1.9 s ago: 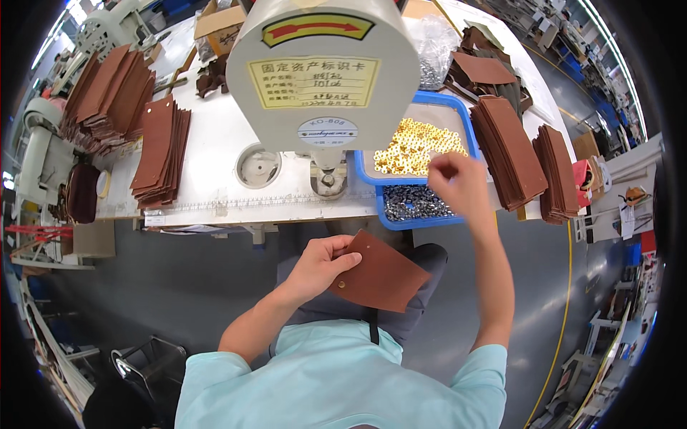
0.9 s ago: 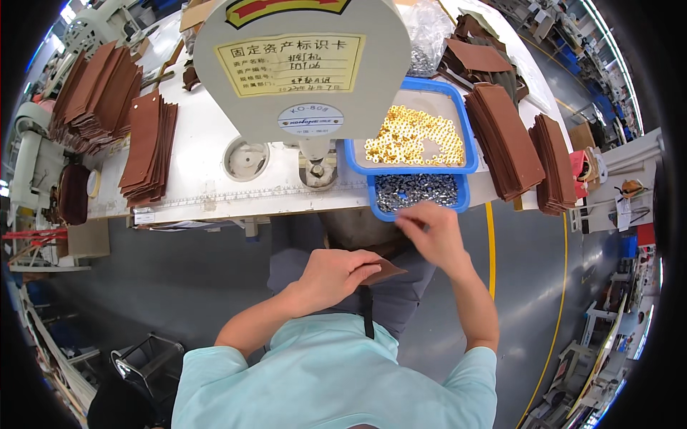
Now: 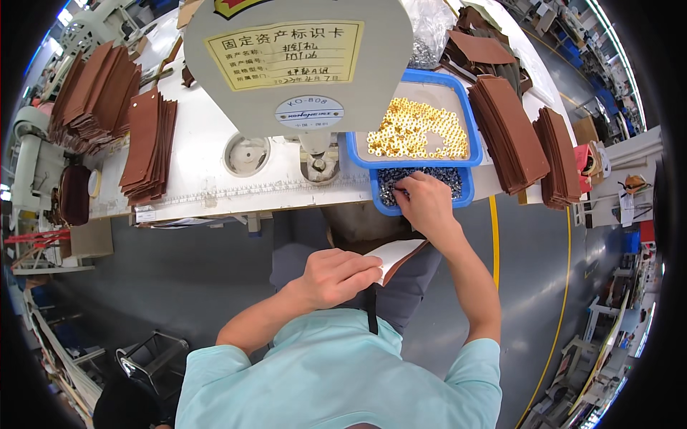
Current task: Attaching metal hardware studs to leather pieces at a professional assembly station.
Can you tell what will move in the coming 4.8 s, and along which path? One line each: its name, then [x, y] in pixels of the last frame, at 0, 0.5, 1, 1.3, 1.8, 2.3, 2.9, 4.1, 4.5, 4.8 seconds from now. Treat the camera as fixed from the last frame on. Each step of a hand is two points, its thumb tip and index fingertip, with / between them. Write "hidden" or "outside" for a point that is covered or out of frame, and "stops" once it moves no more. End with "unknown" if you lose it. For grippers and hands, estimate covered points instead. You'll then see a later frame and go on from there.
brown leather panel with white backing: [391, 257] [393, 259] [383, 253] [377, 262] [383, 263] [378, 261] [373, 266] [367, 271] [361, 253] [386, 259]
left hand: [372, 273]/[374, 271] [373, 273]/[375, 270] [366, 268]/[368, 266] [370, 267]/[373, 265] [369, 269]/[372, 262] [374, 269]/[373, 261] [389, 280]/[377, 264] [363, 271]/[362, 242] [310, 247]/[313, 241] [334, 275]/[337, 256]
right hand: [399, 192]/[400, 189] [399, 189]/[400, 185] [397, 210]/[396, 206] [388, 261]/[383, 259] [380, 278]/[381, 260] [379, 271]/[382, 259] [377, 268]/[379, 260] [377, 286]/[374, 243] [415, 249]/[415, 243] [425, 229]/[420, 224]

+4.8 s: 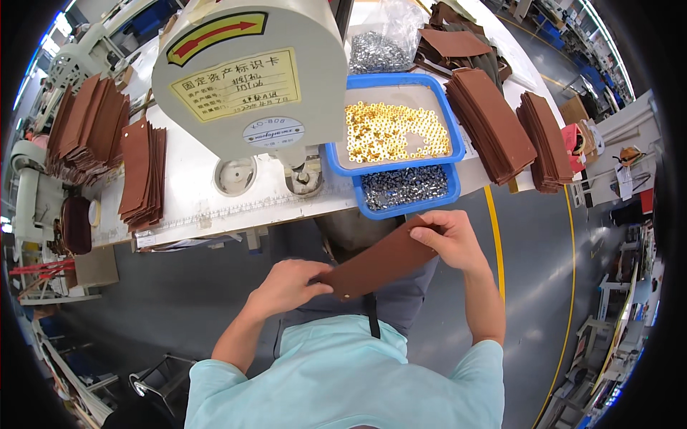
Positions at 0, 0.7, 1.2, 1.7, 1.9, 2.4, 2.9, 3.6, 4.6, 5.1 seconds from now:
brown leather panel with white backing: [378, 263] [365, 259] [360, 262] [356, 265] [358, 268] [374, 268] [382, 272] [370, 266] [356, 261] [351, 261]
small gold stud: hidden [327, 309] [336, 324] hidden hidden hidden hidden hidden hidden hidden
small gold stud: hidden hidden [410, 141] [365, 233] [363, 236] hidden hidden hidden hidden hidden
left hand: [329, 283]/[331, 265] [347, 236]/[360, 245] [328, 217]/[349, 228] [349, 231]/[363, 227] [353, 235]/[367, 230] [370, 255]/[372, 243] [375, 263]/[372, 254] [374, 282]/[377, 282] [373, 284]/[376, 283] [373, 287]/[372, 286]
right hand: [413, 229]/[408, 225] [411, 148]/[412, 141] [416, 140]/[414, 139] [377, 238]/[372, 232] [374, 239]/[372, 232] [382, 241]/[381, 230] [401, 189]/[401, 183] [414, 185]/[418, 182] [384, 279]/[381, 279] [384, 285]/[378, 281]

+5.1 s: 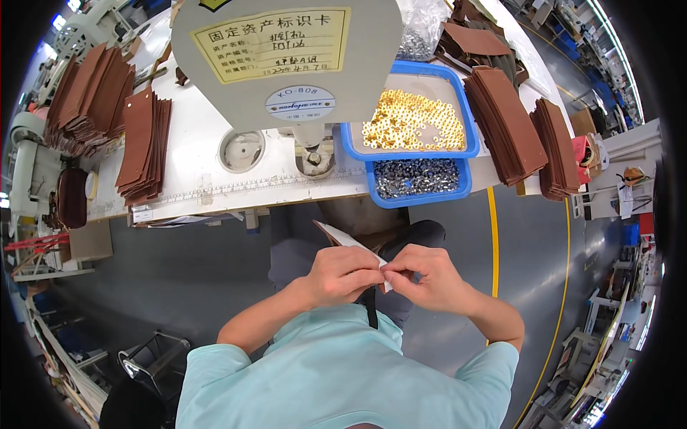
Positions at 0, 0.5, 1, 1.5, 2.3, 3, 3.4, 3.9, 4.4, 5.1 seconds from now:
brown leather panel with white backing: [357, 249] [381, 278] [379, 269] [378, 272] [376, 257] [361, 239] [371, 260] [378, 264] [386, 252] [380, 270]
small gold stud: hidden hidden hidden hidden hidden [396, 224] [382, 235] hidden hidden hidden
left hand: [377, 277]/[378, 275] [378, 283]/[379, 276] [383, 277]/[384, 258] [387, 287]/[385, 257] [365, 259]/[361, 247] [347, 243]/[356, 220] [360, 259]/[373, 222] [369, 261]/[375, 247] [369, 271]/[378, 264] [372, 270]/[378, 267]
right hand: [389, 276]/[384, 271] [383, 295]/[386, 274] [386, 281]/[387, 271] [386, 271]/[384, 267] [436, 141]/[441, 133] [399, 228]/[398, 220] [384, 241]/[385, 232] [391, 233]/[390, 224] [402, 176]/[403, 170] [387, 263]/[380, 258]

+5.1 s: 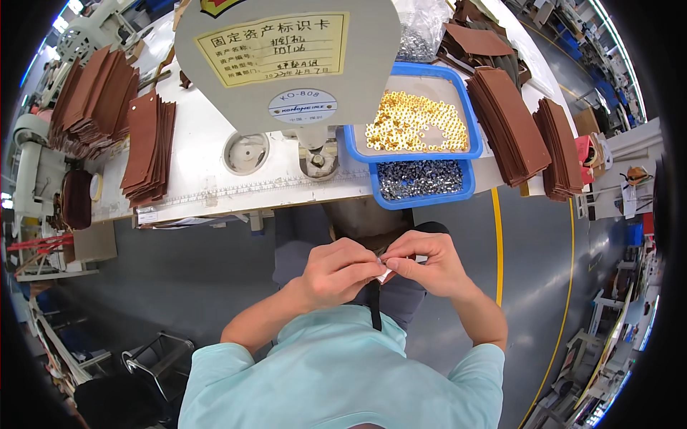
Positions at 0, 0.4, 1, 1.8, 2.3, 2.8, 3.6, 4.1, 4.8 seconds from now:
brown leather panel with white backing: [383, 270] [383, 271] [384, 266] [369, 257] [297, 263] [196, 179] [184, 141] [190, 143] [190, 143]
small gold stud: hidden hidden hidden hidden hidden [216, 238] hidden hidden [175, 182]
small gold stud: hidden hidden hidden hidden [251, 276] [157, 134] hidden hidden [179, 107]
small gold stud: hidden hidden hidden [341, 228] [260, 228] [195, 111] hidden hidden [203, 98]
left hand: [376, 271]/[381, 268] [375, 271]/[378, 267] [377, 272]/[380, 263] [345, 238]/[345, 228] [202, 237]/[238, 209] [199, 190]/[180, 162] [205, 166]/[184, 149] [224, 191]/[202, 170] [369, 266]/[372, 258]
right hand: [391, 264]/[384, 259] [389, 265]/[382, 261] [381, 281]/[385, 264] [412, 260]/[401, 210] [373, 253]/[368, 246] [318, 278]/[310, 254] [444, 211]/[445, 199] [509, 160]/[533, 130] [524, 157]/[548, 125]

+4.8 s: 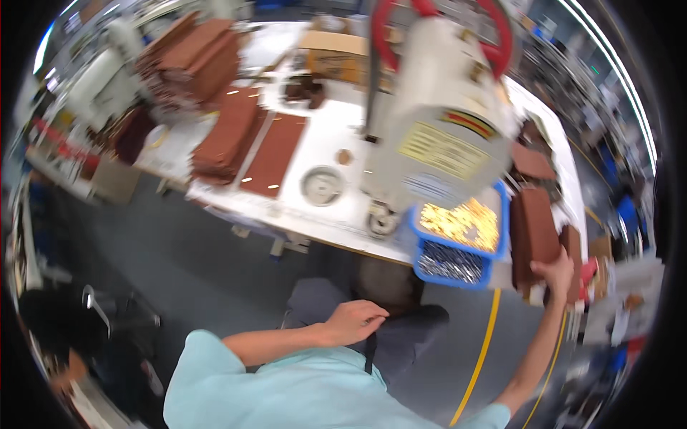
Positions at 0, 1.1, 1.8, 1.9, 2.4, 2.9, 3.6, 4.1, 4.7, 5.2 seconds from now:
brown leather panel with white backing: [539, 231] [402, 302] [397, 305] [396, 305] [391, 311] [400, 314] [408, 324] [407, 310] [403, 314] [419, 321]
left hand: [382, 322]/[386, 316] [388, 286]/[396, 285] [386, 280]/[397, 274] [386, 280]/[397, 274] [393, 288]/[404, 282] [395, 308]/[402, 297] [401, 320]/[403, 313] [392, 336]/[398, 336] [393, 334]/[398, 331] [396, 335]/[398, 327]
right hand: [534, 268]/[562, 244] [444, 294]/[444, 286] [473, 232]/[475, 232] [474, 233]/[476, 231] [406, 294]/[408, 287] [405, 305]/[411, 299] [440, 260]/[440, 258] [442, 272]/[447, 269] [407, 331]/[405, 324] [407, 340]/[410, 322]

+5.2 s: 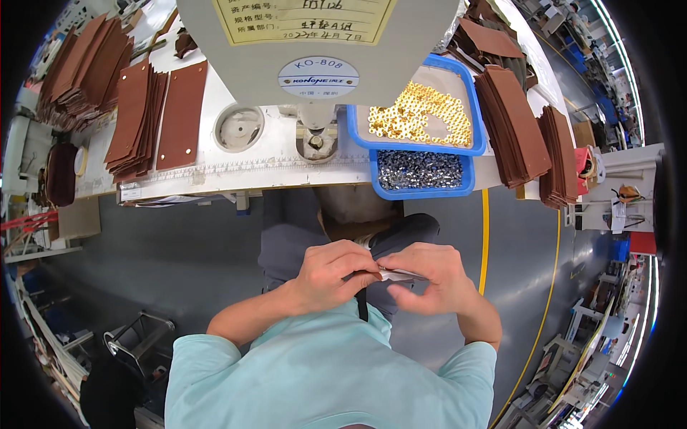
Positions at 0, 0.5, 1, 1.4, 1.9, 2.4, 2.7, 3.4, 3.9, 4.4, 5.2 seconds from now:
brown leather panel with white backing: [386, 273] [377, 268] [378, 269] [373, 265] [364, 241] [355, 242] [363, 255] [368, 252] [370, 236] [375, 252] [361, 261]
left hand: [375, 276]/[374, 268] [372, 277]/[375, 268] [387, 287]/[383, 256] [373, 272]/[376, 249] [347, 252]/[359, 238] [346, 238]/[354, 214] [348, 242]/[364, 215] [360, 254]/[365, 239] [358, 263]/[363, 262] [356, 267]/[360, 267] [358, 273]/[361, 270]
right hand: [388, 282]/[383, 262] [379, 281]/[377, 251] [379, 275]/[375, 232] [394, 252]/[381, 213] [420, 126]/[422, 122] [426, 134]/[427, 130] [381, 235]/[379, 228] [396, 202]/[393, 192] [402, 172]/[402, 166] [398, 168]/[400, 163] [377, 269]/[372, 265]

